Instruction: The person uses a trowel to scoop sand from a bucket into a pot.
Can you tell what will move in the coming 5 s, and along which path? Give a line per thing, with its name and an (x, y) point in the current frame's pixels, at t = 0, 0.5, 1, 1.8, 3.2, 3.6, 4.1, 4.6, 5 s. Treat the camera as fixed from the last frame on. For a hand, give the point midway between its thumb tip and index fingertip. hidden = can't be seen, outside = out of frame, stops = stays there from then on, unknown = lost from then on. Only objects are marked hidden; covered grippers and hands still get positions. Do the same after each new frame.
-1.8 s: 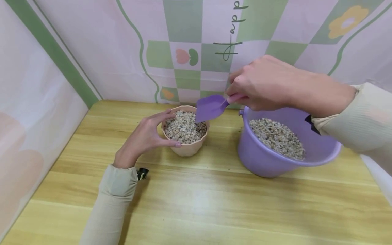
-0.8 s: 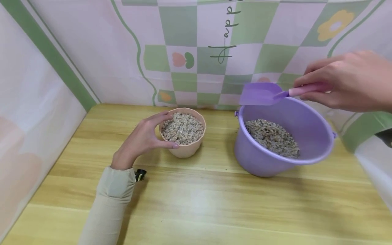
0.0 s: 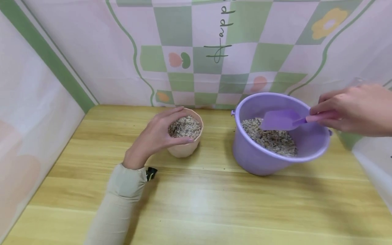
purple trowel with pink handle: (296, 121) (301, 130) (299, 130) (291, 134) (284, 137) (283, 136) (275, 135) stops
left hand: (201, 130) (230, 130) (253, 129) (254, 132) stops
right hand: (323, 124) (321, 132) (316, 130) (308, 133) (298, 137) (298, 137) (290, 137) stops

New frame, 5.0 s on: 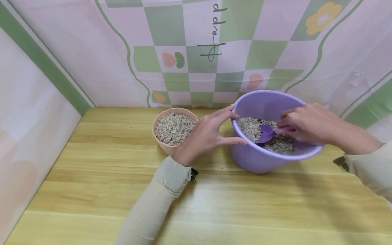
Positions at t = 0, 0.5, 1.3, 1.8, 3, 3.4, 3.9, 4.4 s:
purple trowel with pink handle: (273, 133) (272, 132) (269, 130) (268, 129) (269, 127) (270, 126) (271, 124) (272, 123)
right hand: (288, 134) (287, 134) (284, 132) (284, 130) (291, 127) stops

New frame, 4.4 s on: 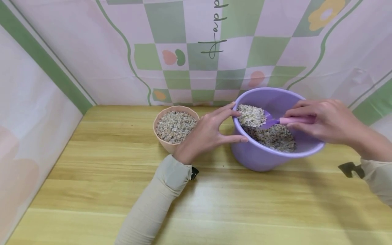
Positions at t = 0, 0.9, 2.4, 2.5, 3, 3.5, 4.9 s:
purple trowel with pink handle: (273, 121) (280, 119) (282, 115) (279, 115) (265, 115) (253, 113) (225, 109)
right hand: (294, 124) (300, 122) (305, 119) (303, 119) (290, 118) (277, 113) (249, 107)

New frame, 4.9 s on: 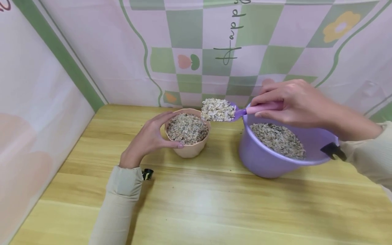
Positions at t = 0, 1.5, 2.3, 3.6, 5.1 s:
purple trowel with pink handle: (238, 113) (221, 116) (217, 119) (215, 119) (213, 116)
right hand: (263, 113) (240, 115) (235, 117) (231, 119) (228, 116)

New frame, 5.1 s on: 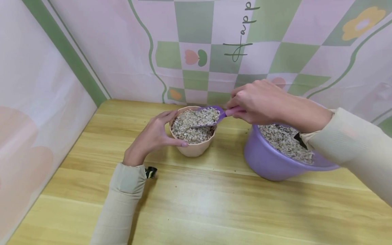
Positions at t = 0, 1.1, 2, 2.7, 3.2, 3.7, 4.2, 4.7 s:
purple trowel with pink handle: (221, 115) (213, 122) (216, 114) (222, 106) (214, 115) (228, 117) (213, 121) (210, 117)
right hand: (237, 115) (234, 121) (232, 113) (241, 107) (232, 116) (244, 119) (234, 122) (227, 118)

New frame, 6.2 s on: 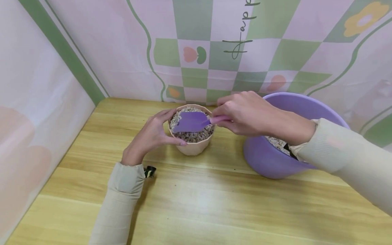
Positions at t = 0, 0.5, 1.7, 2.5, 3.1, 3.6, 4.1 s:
purple trowel with pink handle: (205, 121) (221, 127) (223, 114) (236, 103) (293, 105) (300, 126) (291, 136)
right hand: (226, 125) (244, 129) (244, 117) (255, 104) (317, 108) (323, 129) (311, 139)

